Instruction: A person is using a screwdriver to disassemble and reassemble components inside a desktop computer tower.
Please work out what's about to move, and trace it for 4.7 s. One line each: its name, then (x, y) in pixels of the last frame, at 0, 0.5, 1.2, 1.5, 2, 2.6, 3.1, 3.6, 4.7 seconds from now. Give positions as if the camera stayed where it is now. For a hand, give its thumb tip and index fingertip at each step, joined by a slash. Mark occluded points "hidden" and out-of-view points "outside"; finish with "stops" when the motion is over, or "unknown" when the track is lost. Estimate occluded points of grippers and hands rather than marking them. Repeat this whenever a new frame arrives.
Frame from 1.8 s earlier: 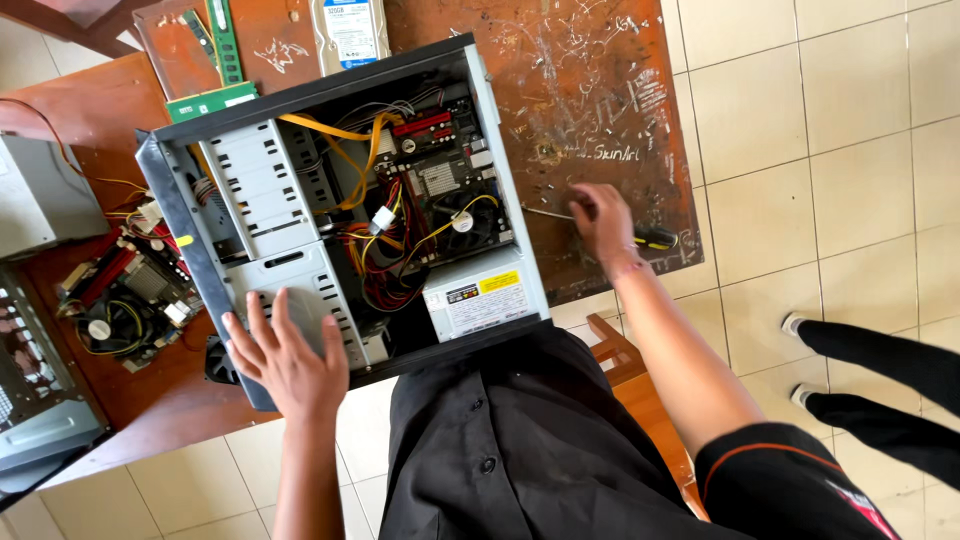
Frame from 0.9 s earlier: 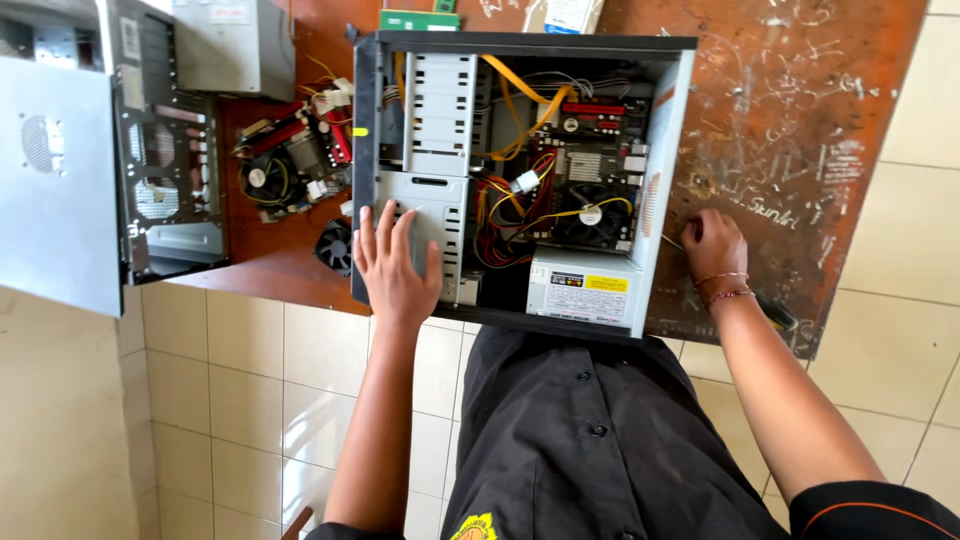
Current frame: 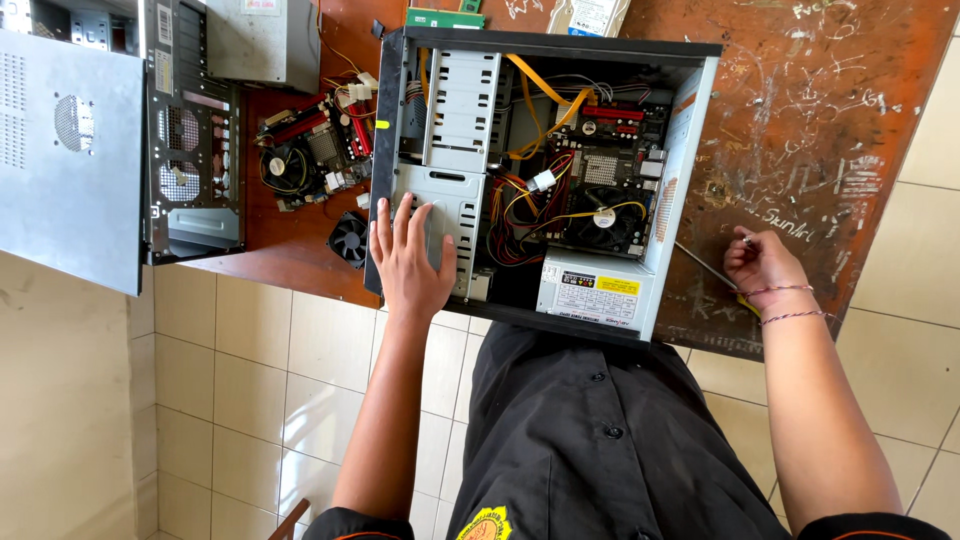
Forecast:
small silver screw: (746, 240) (748, 244) (754, 234) (731, 232) (810, 169) (454, 145) (449, 144) (450, 145) hidden
left hand: (447, 238)/(428, 207) (446, 238)/(429, 207) (446, 240)/(428, 208) (445, 240)/(428, 208) (445, 239)/(427, 208) (442, 244)/(419, 206) (443, 253)/(419, 206) (445, 254)/(417, 204) (458, 260)/(436, 208)
right hand: (747, 243)/(741, 230) (753, 245)/(740, 234) (755, 230)/(753, 227) (739, 228)/(739, 227) (810, 174)/(814, 166) (463, 148)/(454, 141) (459, 145)/(446, 140) (458, 147)/(452, 145) (722, 234)/(725, 223)

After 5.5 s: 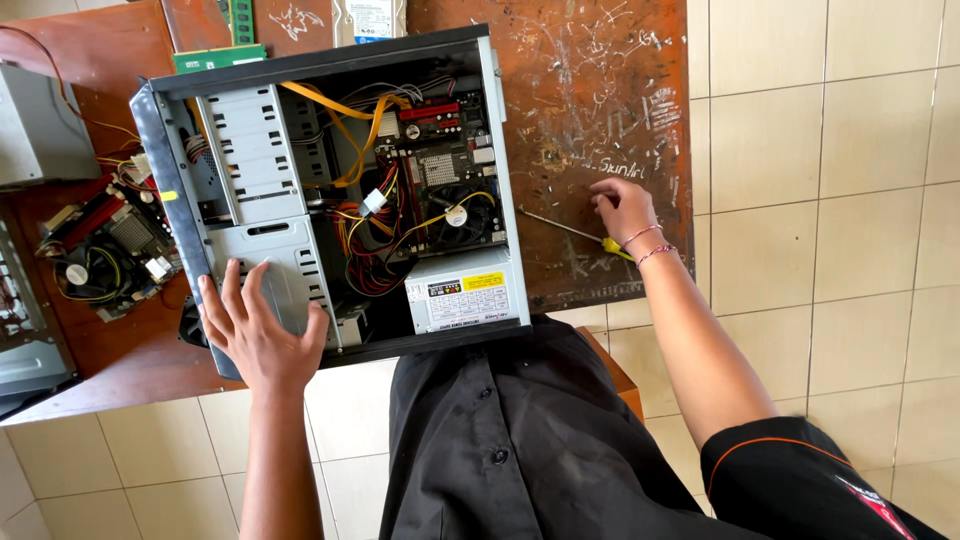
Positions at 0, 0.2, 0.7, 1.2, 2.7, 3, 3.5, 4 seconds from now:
small silver screw: hidden hidden hidden (581, 227) (551, 237) (529, 234) (549, 216) (555, 220)
left hand: (311, 310)/(264, 268) (312, 312)/(264, 269) (294, 307)/(263, 275) (484, 360)/(423, 272) (324, 390)/(302, 368) (286, 388)/(253, 360) (260, 387)/(262, 354) (292, 358)/(295, 338)
right hand: (599, 200)/(589, 192) (576, 189)/(571, 178) (551, 161)/(552, 155) (584, 228)/(583, 222) (557, 241)/(557, 239) (533, 238)/(535, 234) (553, 221)/(554, 218) (559, 221)/(560, 217)

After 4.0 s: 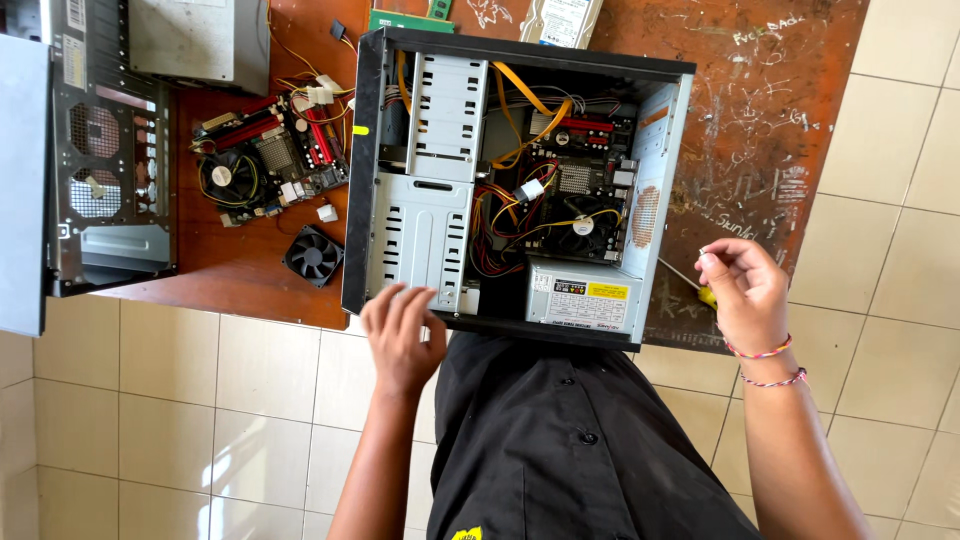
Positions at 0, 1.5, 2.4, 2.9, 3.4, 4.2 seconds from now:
small silver screw: (702, 255) (643, 256) (433, 167) (423, 153) (414, 140) hidden
left hand: (422, 309)/(433, 291) (523, 337)/(535, 295) (368, 245)/(320, 201) (364, 247)/(338, 200) (356, 242)/(337, 200) (367, 246)/(342, 199)
right hand: (708, 257)/(706, 254) (645, 259)/(646, 255) (437, 159)/(435, 160) (393, 146)/(395, 148) (414, 136)/(421, 142) (457, 156)/(463, 156)

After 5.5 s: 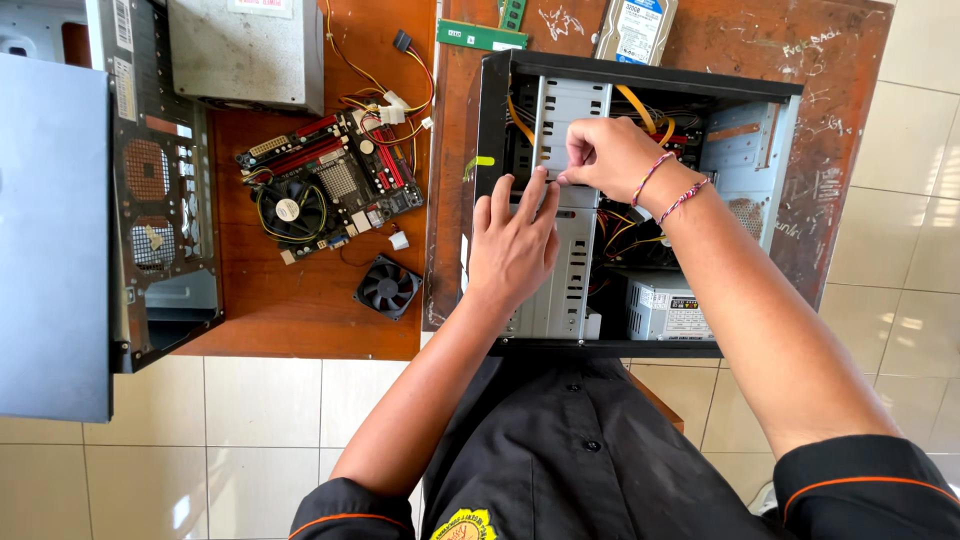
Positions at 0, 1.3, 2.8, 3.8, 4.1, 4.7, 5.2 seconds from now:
yellow and black screwdriver: (771, 291) (771, 291) (764, 192) (733, 177) (732, 174) (726, 173) (714, 169)
left hand: (545, 224)/(552, 191) (553, 224)/(573, 184) (559, 222)/(564, 182) stops
right hand: (564, 177)/(578, 166) (798, 303)/(813, 276) (825, 203)/(824, 189) (779, 184)/(774, 174) (782, 181)/(774, 169) (774, 178)/(771, 163) (742, 184)/(749, 158)

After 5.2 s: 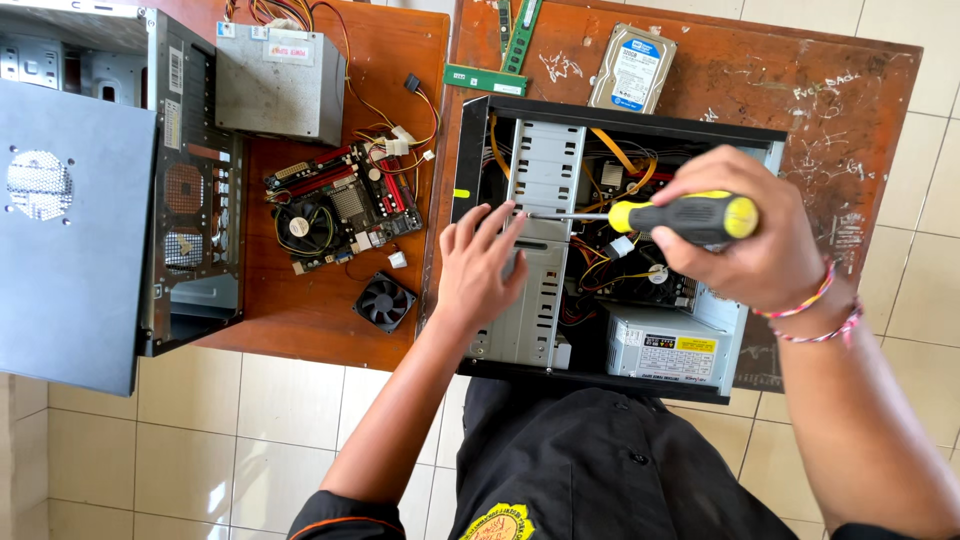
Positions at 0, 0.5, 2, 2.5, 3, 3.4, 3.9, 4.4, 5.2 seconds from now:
yellow and black screwdriver: (624, 216) (575, 195) (587, 181) (594, 178) (586, 207) (593, 198) (623, 197) (581, 197) (562, 226)
left hand: (522, 251)/(523, 216) (563, 217)/(568, 184) (625, 232)/(604, 207) (625, 221)/(620, 184) (599, 256)/(582, 238) (619, 231)/(633, 192) (653, 234)/(640, 207) (594, 257)/(587, 239) (584, 224)/(565, 204)
right hand: (655, 231)/(662, 207) (555, 227)/(580, 158) (568, 216)/(654, 193) (583, 192)/(613, 177) (619, 241)/(577, 191) (540, 208)/(655, 239) (649, 233)/(622, 172) (527, 200)/(620, 203) (507, 232)/(605, 256)

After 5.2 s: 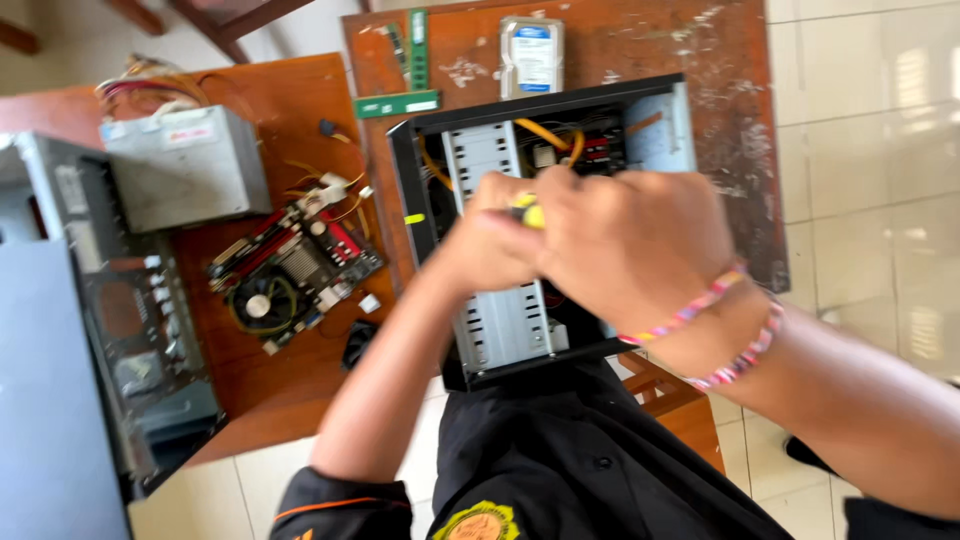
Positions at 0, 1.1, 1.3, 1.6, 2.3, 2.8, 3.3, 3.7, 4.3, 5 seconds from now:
yellow and black screwdriver: (525, 212) (769, 281) (740, 257) (752, 216) (680, 216) (700, 216) (700, 216) (700, 216) hidden hidden
right hand: (478, 233)/(576, 225) (786, 313)/(772, 300) (742, 287)/(749, 272) (747, 246)/(771, 223) (686, 246)/(700, 220) (713, 252)/(707, 221) (682, 290)/(683, 248) (654, 282)/(651, 267) (555, 333)/(537, 326) (561, 346)/(545, 329)

